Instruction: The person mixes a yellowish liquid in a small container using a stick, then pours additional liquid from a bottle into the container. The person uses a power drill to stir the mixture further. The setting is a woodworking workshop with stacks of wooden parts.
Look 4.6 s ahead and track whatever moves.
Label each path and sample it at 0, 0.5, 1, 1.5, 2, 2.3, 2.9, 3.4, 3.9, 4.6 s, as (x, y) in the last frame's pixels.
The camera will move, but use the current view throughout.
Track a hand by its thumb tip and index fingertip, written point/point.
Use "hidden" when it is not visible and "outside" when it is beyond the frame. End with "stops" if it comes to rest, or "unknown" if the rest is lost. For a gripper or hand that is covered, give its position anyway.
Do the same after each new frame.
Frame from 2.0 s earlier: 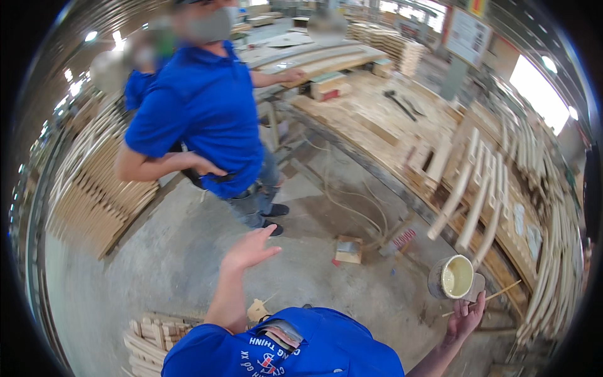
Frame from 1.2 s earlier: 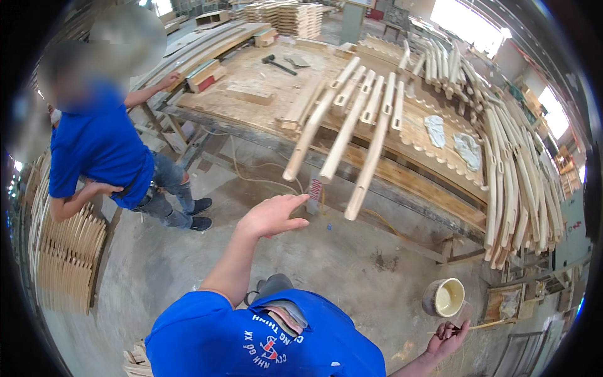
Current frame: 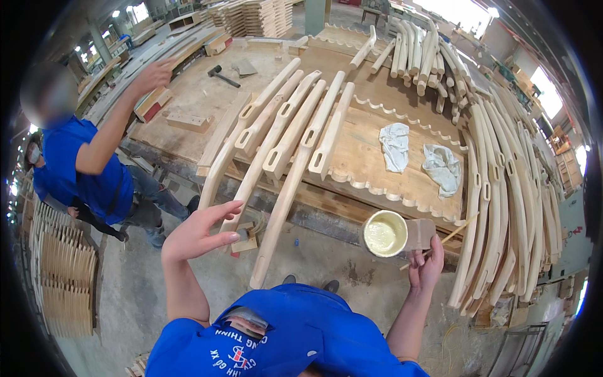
small glue cup with flat brown handle: (386, 234) (394, 228) (409, 233) (401, 225) (397, 233) (371, 252) (413, 193) (395, 218) (355, 252) (273, 245)
thin wooden stirring stick: (439, 242) (449, 230) (460, 235) (456, 225) (454, 231) (437, 213) (457, 225) (447, 223) (410, 256) (433, 134)
left hand: (238, 238)/(240, 201) (318, 241)/(328, 201) (354, 241)/(360, 203) (313, 248)/(317, 206) (335, 228)/(341, 199) (404, 215)/(409, 230) (391, 153)/(400, 148) (374, 179)/(380, 172) (319, 213)/(338, 203) (203, 221)/(247, 186)
right hand: (437, 238)/(428, 234) (446, 224)/(442, 226) (457, 230)/(453, 234) (452, 222)/(444, 220) (448, 226)/(443, 229) (430, 216)/(421, 220) (477, 239)/(473, 238) (467, 228)/(471, 232) (434, 257)/(444, 262) (429, 138)/(432, 135)

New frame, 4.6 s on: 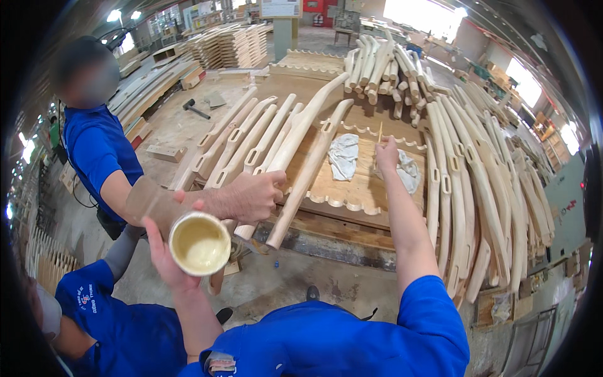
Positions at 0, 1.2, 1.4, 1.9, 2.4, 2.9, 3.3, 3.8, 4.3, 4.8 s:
small glue cup with flat brown handle: (199, 243) (248, 293) (263, 302) outside outside (525, 344) (539, 288) (539, 241) (530, 199) (519, 167)
left hand: (145, 222)/(176, 196) (218, 261)/(228, 244) (247, 270)/(261, 255) (483, 362)/(481, 371) (505, 371)/outside (534, 330)/(533, 336) (540, 275)/(540, 278) (537, 233)/(539, 234) (529, 198)/(529, 196) (518, 165)/(518, 164)
right hand: (375, 143)/(379, 139) (408, 100)/(412, 80) (368, 293)/(364, 272) outside outside (514, 350)/(516, 347) (535, 305)/(533, 308) (537, 274)/(536, 275) (542, 243)/(541, 243) (533, 212)/(531, 212)

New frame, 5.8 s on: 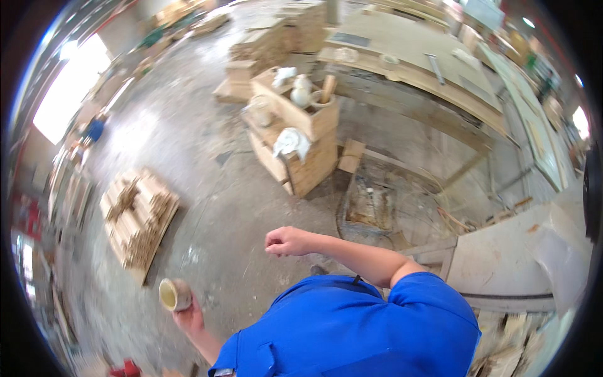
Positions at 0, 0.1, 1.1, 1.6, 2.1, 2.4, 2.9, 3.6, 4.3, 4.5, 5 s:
small glue cup with flat brown handle: (174, 294) (164, 262) (166, 125) (176, 84) (168, 78) (179, 69) (229, 44) (237, 71) (241, 86) (248, 90) (258, 99)
white plastic spoon: hidden hidden hidden hidden hidden hidden hidden (267, 109) (261, 115) (263, 117) (256, 89)
left hand: (172, 300)/(173, 288) (159, 266)/(164, 257) unknown
right hand: (269, 252)/(271, 253) (258, 222)/(260, 223) (264, 164)/(269, 166) (239, 136)/(243, 137) (291, 103)/(306, 104) (297, 106)/(314, 108) (264, 114)/(268, 115) (266, 111)/(267, 112) (266, 115)/(270, 119) (266, 119)/(268, 123) (255, 95)/(258, 95)

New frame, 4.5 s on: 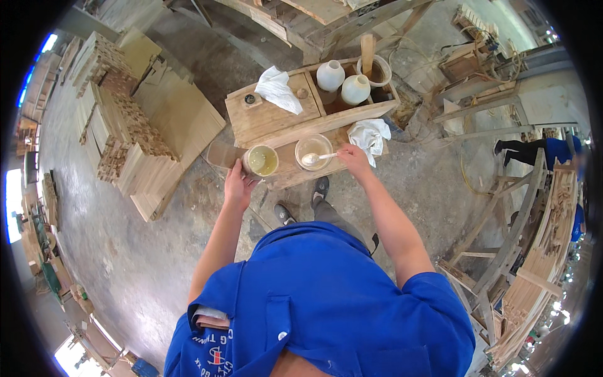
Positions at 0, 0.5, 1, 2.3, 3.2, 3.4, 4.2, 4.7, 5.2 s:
small glue cup with flat brown handle: (261, 161) (289, 152) (275, 160) (279, 160) (295, 160) (277, 159) (225, 184) (231, 137) (278, 128)
white plastic spoon: (320, 156) (316, 146) (327, 148) (331, 150) (321, 150) (331, 146) hidden hidden hidden
plastic bottle of amber liquid: (355, 90) (355, 90) (355, 90) (355, 90) (355, 90) (355, 90) (354, 87) (467, 96) (421, 106)
left hand: (238, 160)/(243, 158) (270, 147)/(277, 147) (257, 160)/(267, 157) (260, 156)/(269, 155) (276, 155)/(288, 155) (265, 159)/(278, 154) (219, 179)/(228, 168) (224, 138)/(240, 128) (257, 131)/(273, 121)
right hand: (335, 154)/(337, 154) (338, 153)/(339, 147) (340, 151)/(343, 148) (351, 150)/(348, 150) (349, 153)/(345, 155) (351, 149)/(350, 149) (342, 97)/(371, 82) (460, 102)/(480, 80) (446, 149)/(388, 75)

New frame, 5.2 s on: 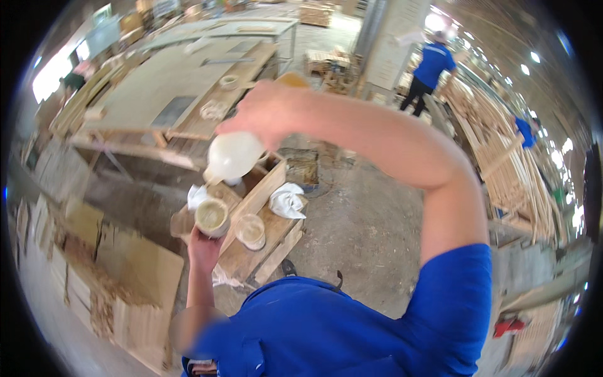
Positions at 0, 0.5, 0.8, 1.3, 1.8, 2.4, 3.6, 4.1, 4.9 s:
small glue cup with flat brown handle: (212, 217) (223, 224) (225, 229) (228, 227) (227, 226) (220, 233) (226, 232) stops
plastic bottle of amber liquid: (250, 137) (209, 177) (206, 185) (207, 182) (197, 185) (191, 194) (199, 194) (196, 195) (194, 199)
left hand: (200, 225)/(207, 214) (206, 233)/(216, 222) (205, 237)/(217, 227) (208, 234)/(220, 226) (206, 234)/(218, 224) (199, 241)/(211, 231) (204, 236)/(216, 227) stops
right hand: (274, 143)/(228, 135) (245, 158)/(207, 152) (240, 162)/(202, 157) (243, 160)/(205, 158) (233, 167)/(196, 160) (228, 171)/(190, 168) (241, 173)/(197, 169) (235, 173)/(192, 168) (224, 171)/(192, 178)

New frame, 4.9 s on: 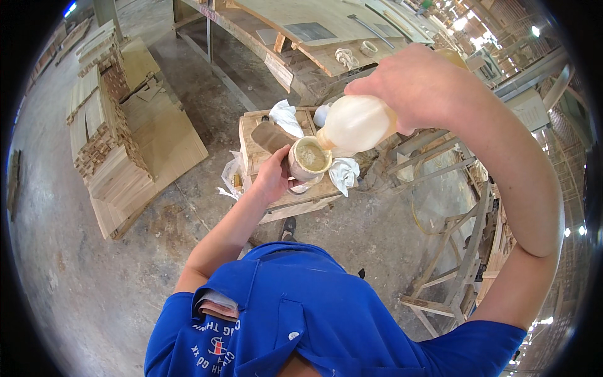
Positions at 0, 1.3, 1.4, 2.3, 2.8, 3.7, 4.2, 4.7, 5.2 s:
small glue cup with flat brown handle: (309, 158) (309, 162) (310, 163) (308, 163) (319, 162) (324, 147) (328, 151) (318, 145) (270, 166)
plastic bottle of amber liquid: (375, 115) (358, 124) (357, 122) (363, 146) (368, 152) (374, 138) (373, 151) (386, 139) (350, 119)
left hand: (287, 146)/(302, 148) (286, 148)/(301, 148) (287, 148)/(301, 149) (287, 150)/(295, 152) (302, 148)/(307, 152) (310, 136)/(312, 140) (316, 139)/(316, 141) (304, 137)/(317, 136) (257, 163)/(271, 157)
right hand: (414, 119)/(376, 98) (384, 122)/(353, 110) (384, 119)/(353, 106) (386, 158)/(357, 127) (381, 164)/(361, 135) (389, 150)/(373, 123) (382, 165)/(366, 134) (392, 146)/(379, 126) (342, 122)/(357, 112)

